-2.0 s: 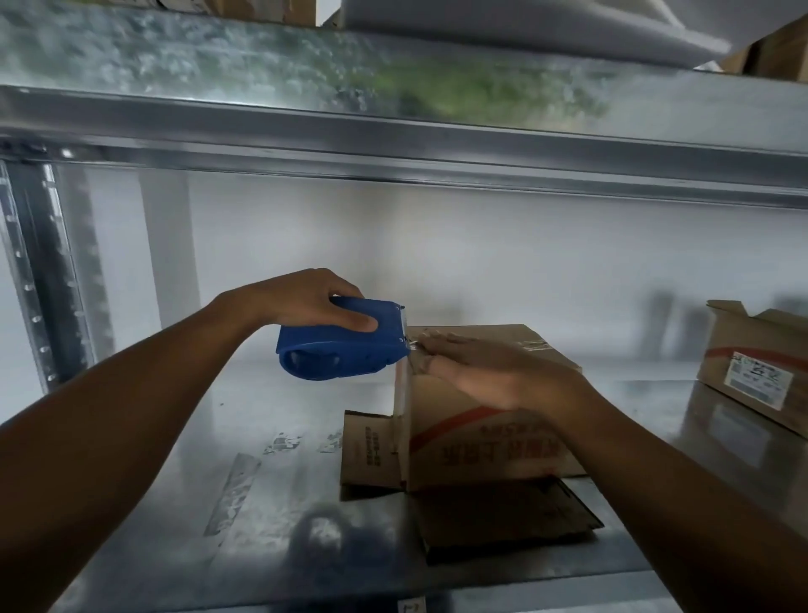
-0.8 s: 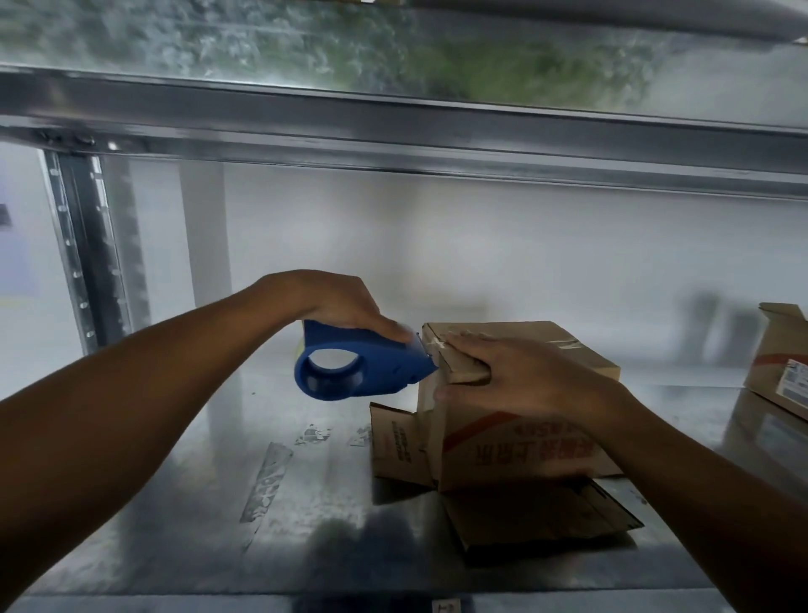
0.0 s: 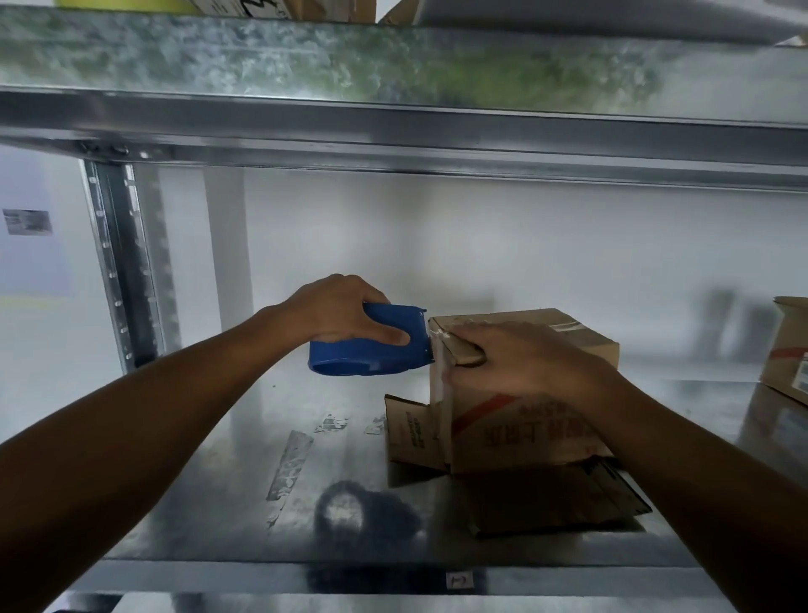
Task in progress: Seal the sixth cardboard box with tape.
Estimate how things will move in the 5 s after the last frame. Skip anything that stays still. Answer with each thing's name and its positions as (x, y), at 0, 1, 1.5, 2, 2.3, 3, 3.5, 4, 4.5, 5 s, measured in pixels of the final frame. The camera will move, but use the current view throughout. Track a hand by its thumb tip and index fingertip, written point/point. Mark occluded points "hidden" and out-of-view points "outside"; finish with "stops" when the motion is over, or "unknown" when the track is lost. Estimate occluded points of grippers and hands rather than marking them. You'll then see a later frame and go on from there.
blue tape dispenser: (369, 343) (302, 364) (349, 335) (355, 314) (359, 308) (386, 312) (384, 296) (329, 325) (314, 316) (317, 331)
small cardboard box with red print: (520, 404) (496, 409) (453, 397) (448, 398) (445, 396) stops
left hand: (410, 329)/(394, 317) (343, 370)/(316, 356) (377, 331)/(368, 301) (381, 312)/(376, 263) (389, 311)/(384, 248) (398, 320)/(400, 264) (400, 310)/(411, 247) (355, 315)/(370, 302) (341, 303)/(351, 297) (343, 317)/(351, 311)
right hand: (445, 370)/(448, 339) (429, 374)/(439, 361) (471, 358)/(443, 327) (452, 355)/(442, 331) (452, 358)/(439, 330) (452, 318)/(442, 298) (472, 292)/(475, 308) (505, 344)/(515, 358) (524, 344)/(535, 359) (513, 354)/(525, 372)

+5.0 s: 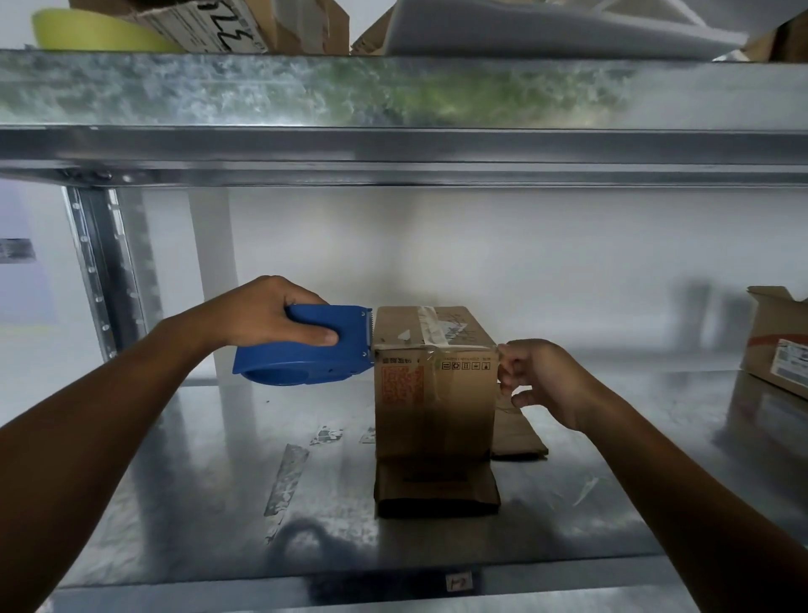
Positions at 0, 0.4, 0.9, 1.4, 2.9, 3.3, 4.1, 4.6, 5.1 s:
blue tape dispenser: (307, 345) (303, 349) (305, 347) (299, 343) (294, 351) (309, 349) (296, 357) (282, 342) (315, 332)
small cardboard box with red print: (436, 396) (436, 396) (436, 396) (424, 394) (414, 397) (416, 405) (429, 401) (410, 403) (413, 399)
left hand: (332, 329)/(340, 324) (329, 336)/(338, 328) (332, 336)/(340, 326) (325, 339)/(336, 321) (326, 355)/(325, 322) (327, 359)/(307, 324) (320, 354)/(298, 322) (303, 342)/(286, 303) (337, 329)/(316, 291)
right hand: (500, 356)/(512, 373) (495, 348)/(495, 355) (410, 322)/(396, 288) (402, 356)/(380, 333) (378, 349)/(364, 334) (383, 358)/(365, 334) (364, 351)/(379, 347) (396, 349)/(395, 329) (420, 345)/(438, 328)

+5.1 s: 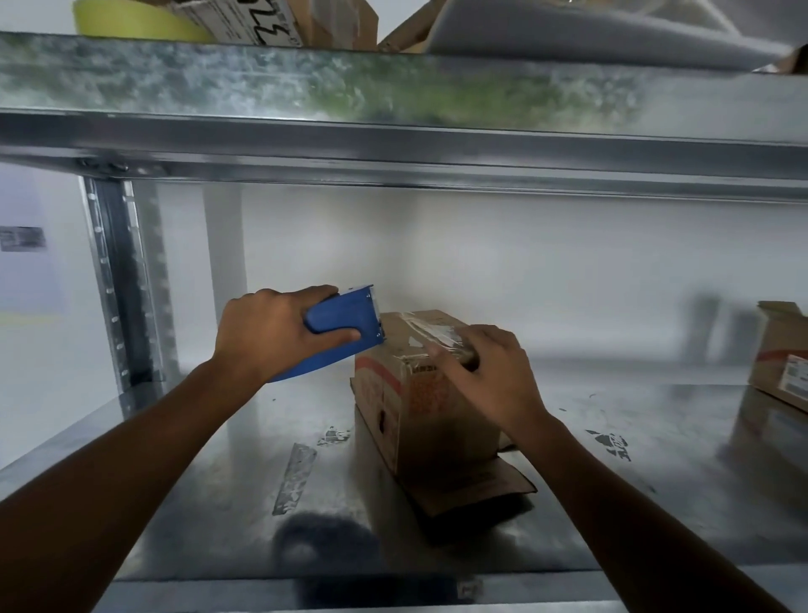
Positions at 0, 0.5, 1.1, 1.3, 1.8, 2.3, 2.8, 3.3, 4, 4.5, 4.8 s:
blue tape dispenser: (331, 330) (326, 324) (331, 323) (324, 317) (325, 318) (333, 309) (314, 319) (327, 334) (341, 340) (406, 335) (415, 340)
small cardboard box with red print: (429, 401) (431, 393) (418, 392) (419, 397) (425, 397) (436, 391) (457, 392) (472, 397) (449, 407) (472, 404) (472, 404)
left hand: (355, 328)/(333, 289) (347, 319)/(323, 281) (351, 318)/(328, 283) (346, 312)/(320, 275) (348, 319)/(322, 272) (359, 307)/(331, 268) (338, 317)/(313, 276) (344, 333)/(328, 288) (357, 343)/(352, 284) (412, 345)/(414, 275) (420, 352)/(419, 279)
right hand: (436, 347)/(452, 331) (487, 346)/(486, 322) (433, 345)/(450, 293) (377, 358)/(392, 316) (459, 379)/(437, 345) (404, 347)/(399, 323) (426, 379)/(412, 337) (401, 379)/(427, 339) (489, 378)/(458, 349) (489, 322)/(472, 297) (482, 323)/(461, 315)

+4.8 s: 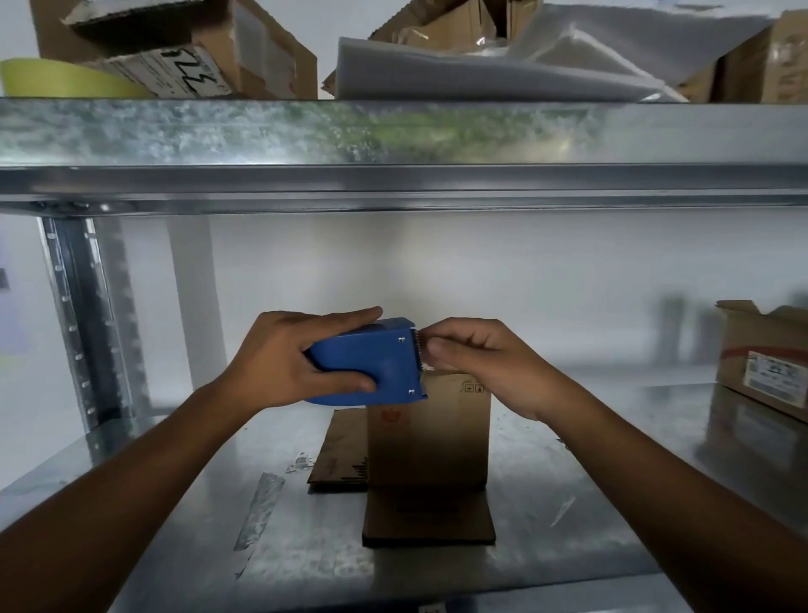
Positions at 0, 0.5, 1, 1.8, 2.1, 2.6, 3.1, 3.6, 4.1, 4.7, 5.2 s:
blue tape dispenser: (364, 364) (370, 353) (372, 351) (311, 362) (312, 366) (317, 370) (317, 373) (322, 372) (321, 372) (278, 373) (304, 379)
left hand: (367, 376)/(367, 303) (371, 365)/(370, 297) (373, 364)/(372, 293) (336, 358)/(354, 324) (339, 357)/(352, 338) (337, 362)/(353, 343) (339, 361)/(354, 345) (342, 363)/(358, 343) (342, 366)/(357, 340) (316, 370)/(320, 343) (340, 371)/(322, 354)
right hand: (432, 343)/(411, 336) (425, 338)/(412, 326) (438, 330)/(433, 333) (500, 363)/(490, 365) (492, 367)/(487, 372) (490, 369)/(490, 357) (493, 367)/(474, 361) (491, 337)/(478, 302) (406, 376)/(397, 346) (404, 370)/(387, 351) (365, 372)/(367, 353)

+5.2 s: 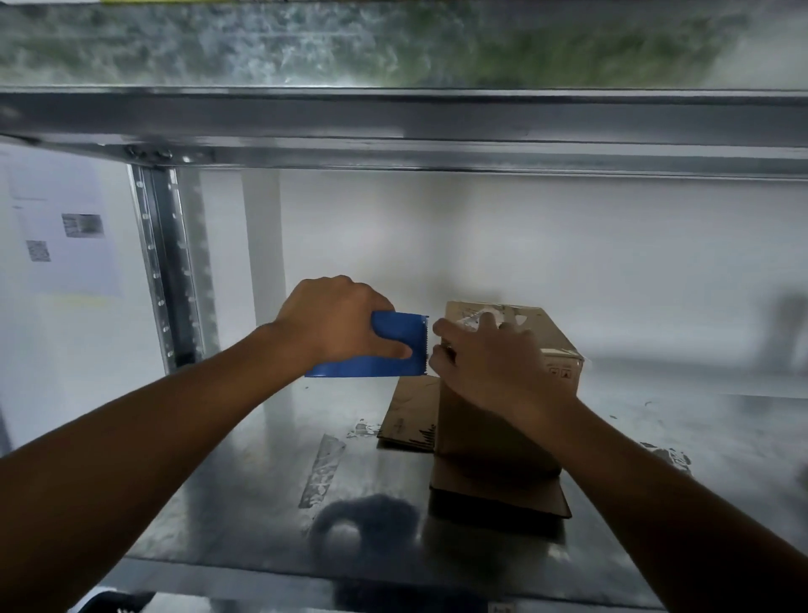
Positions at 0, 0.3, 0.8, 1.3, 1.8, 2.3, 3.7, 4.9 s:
blue tape dispenser: (372, 346) (382, 354) (287, 390) (221, 407) (225, 409) (280, 406) (349, 421) (345, 444)
left hand: (411, 342)/(391, 323) (409, 349)/(377, 336) (293, 365)/(272, 354) (237, 393)/(214, 382) (240, 390)/(225, 378) (294, 395)/(280, 394) (357, 410)/(339, 400) (484, 325)/(477, 325)
right hand: (436, 346)/(438, 326) (435, 348)/(456, 342) (439, 348)/(462, 349) (436, 348)/(458, 347) (441, 342)/(460, 339) (439, 345)/(462, 347) (441, 335)/(456, 349) (563, 335)/(550, 308)

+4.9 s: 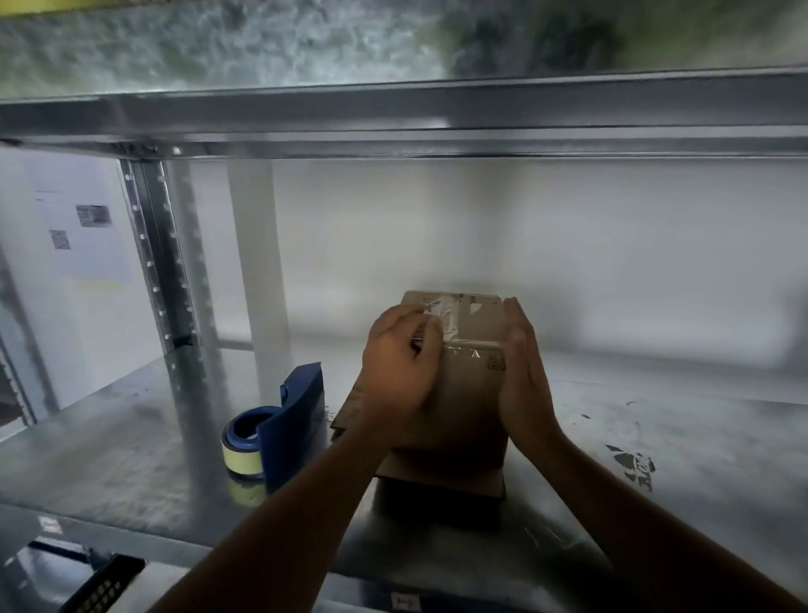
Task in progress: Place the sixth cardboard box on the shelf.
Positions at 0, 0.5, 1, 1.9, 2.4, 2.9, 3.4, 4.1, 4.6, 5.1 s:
small cardboard box with red print: (451, 389) (454, 395) (449, 395) (552, 376) (541, 356) (545, 355) (512, 337) (504, 364) (509, 380) (537, 446)
left hand: (432, 319)/(432, 319) (506, 341)/(483, 314) (511, 343)/(478, 315) (522, 293)/(519, 295) (475, 307)/(437, 249) (456, 347)/(379, 264) (446, 352)/(398, 316) (444, 372)/(421, 311) (479, 394)/(441, 340) (421, 501)/(410, 401)
right hand: (514, 331)/(508, 302) (543, 353)/(542, 313) (572, 381)/(571, 348) (609, 290)/(601, 254) (481, 329)/(481, 269) (460, 435)/(497, 424) (477, 409)/(493, 401) (523, 362)/(577, 294) (548, 393)/(569, 330) (644, 449)/(664, 362)

